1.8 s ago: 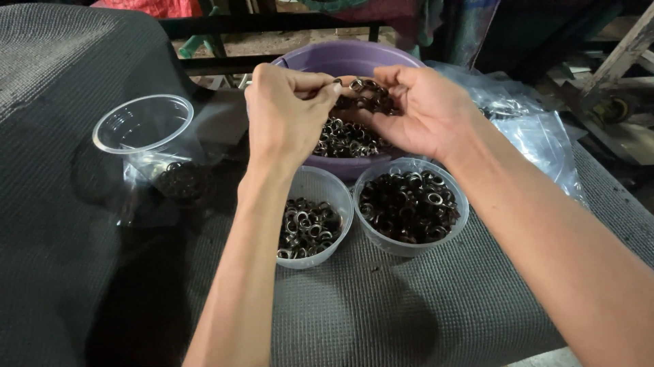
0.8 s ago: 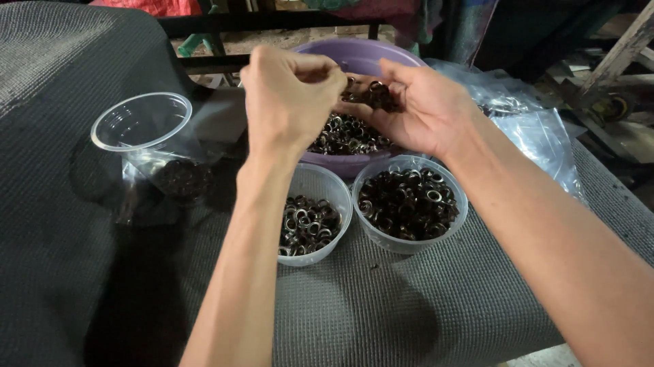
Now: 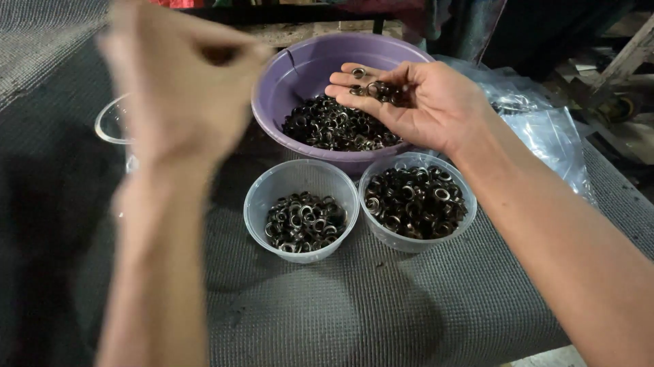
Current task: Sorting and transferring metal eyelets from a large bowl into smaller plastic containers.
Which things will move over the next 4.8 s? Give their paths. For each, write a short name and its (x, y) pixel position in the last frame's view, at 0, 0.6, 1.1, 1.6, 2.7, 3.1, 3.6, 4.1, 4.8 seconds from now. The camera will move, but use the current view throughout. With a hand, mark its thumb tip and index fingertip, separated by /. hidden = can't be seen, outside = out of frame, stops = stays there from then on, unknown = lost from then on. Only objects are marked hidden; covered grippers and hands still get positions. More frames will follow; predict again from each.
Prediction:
handful of dark metal eyelets: (381, 92) (389, 96) (398, 101) (381, 95) (384, 90) (382, 77) (393, 85) (389, 86) (394, 84)
left hand: (257, 47)/(267, 47) (364, 91)/(369, 108) (371, 83)/(376, 96) (165, 64)/(162, 58) (398, 96)/(379, 121) (378, 86)/(358, 105) (392, 67)/(388, 56) (361, 73)/(373, 60) (358, 62)/(345, 41)
right hand: (381, 85)/(347, 69) (412, 43)/(348, 67) (412, 46)/(368, 54) (408, 62)/(351, 84) (419, 45)/(344, 57) (425, 47)/(352, 48) (421, 47)/(363, 48) (347, 81)/(376, 84) (448, 61)/(411, 75)

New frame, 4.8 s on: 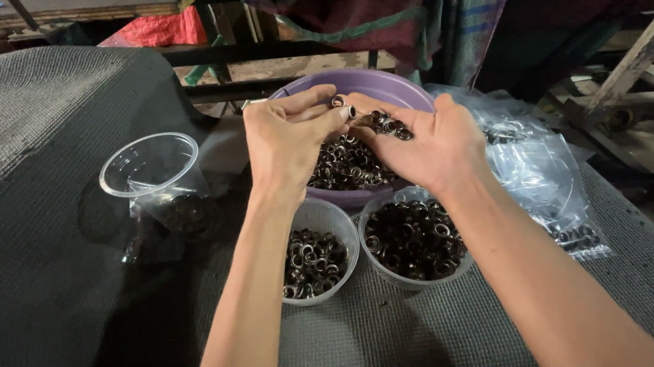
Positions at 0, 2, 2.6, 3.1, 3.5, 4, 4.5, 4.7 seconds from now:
left hand: (351, 113)/(337, 91) (368, 118)/(383, 113) (385, 141)/(396, 121) (350, 121)/(353, 108) (328, 140)/(333, 133) (382, 127)/(393, 118) (352, 114)/(352, 102) (352, 115)/(348, 102)
right hand: (439, 104)/(404, 114) (434, 89)/(358, 103) (425, 80)/(337, 101) (421, 89)/(348, 103) (420, 91)/(351, 109) (422, 83)/(346, 109) (432, 91)/(348, 101) (436, 89)/(348, 94)

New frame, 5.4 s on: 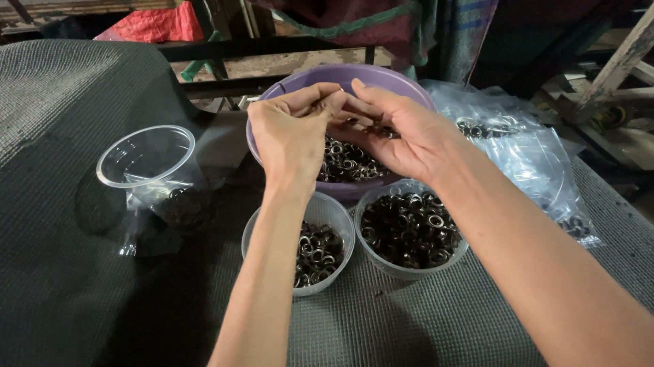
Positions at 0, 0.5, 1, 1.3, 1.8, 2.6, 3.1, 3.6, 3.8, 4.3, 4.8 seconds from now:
left hand: (346, 95)/(340, 88) (349, 93)/(343, 85) (351, 97)/(338, 85) (345, 94)/(332, 69) (317, 89)/(309, 80) (338, 118)/(343, 101) (377, 123)/(389, 112) (352, 111)/(352, 102) (326, 112)/(334, 107) (326, 181)/(314, 165) (340, 170)/(326, 146)
right hand: (355, 84)/(338, 93) (351, 93)/(337, 103) (349, 93)/(334, 106) (346, 101)/(331, 99) (357, 88)/(333, 99) (419, 85)/(333, 97) (428, 66)/(328, 106) (401, 88)/(345, 97) (374, 125)/(349, 93) (352, 162)/(345, 141) (361, 156)/(342, 155)

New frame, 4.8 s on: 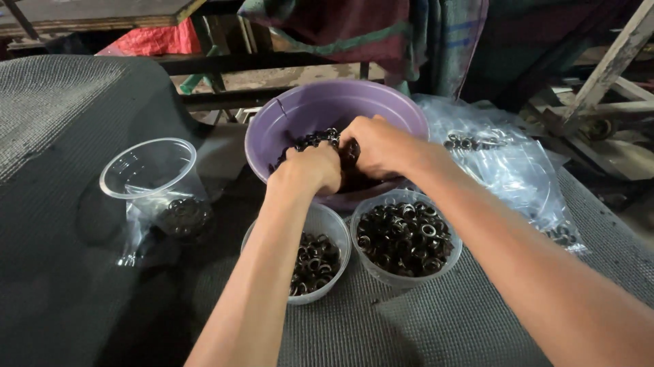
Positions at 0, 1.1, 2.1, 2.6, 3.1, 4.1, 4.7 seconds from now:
small bunch of dark metal eyelets: (348, 151) (345, 128) (342, 132) (343, 142) hidden hidden hidden
left hand: (335, 181)/(322, 157) (332, 132)/(334, 127) (328, 130)/(319, 115) (344, 148)/(329, 111) (229, 117)/(227, 100) (269, 121)/(271, 116) (263, 144)/(277, 149)
right hand: (356, 167)/(337, 166) (347, 134)/(344, 124) (345, 145)/(340, 126) (330, 137)/(337, 134) (344, 125)/(351, 119) (334, 153)/(337, 155) (299, 176)/(297, 171)

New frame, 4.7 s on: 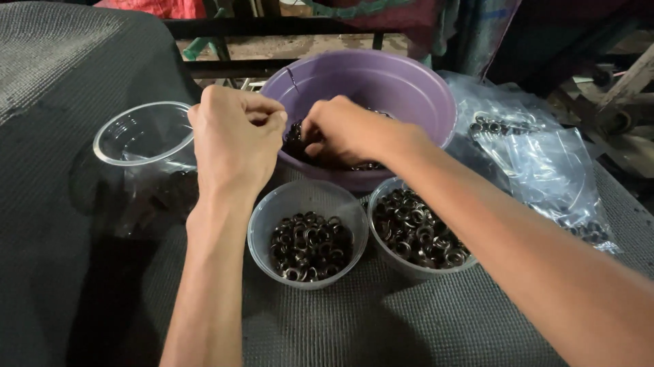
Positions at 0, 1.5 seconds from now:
left hand: (277, 114)/(292, 120) (339, 94)/(331, 83)
right hand: (312, 153)/(309, 148) (360, 94)/(347, 94)

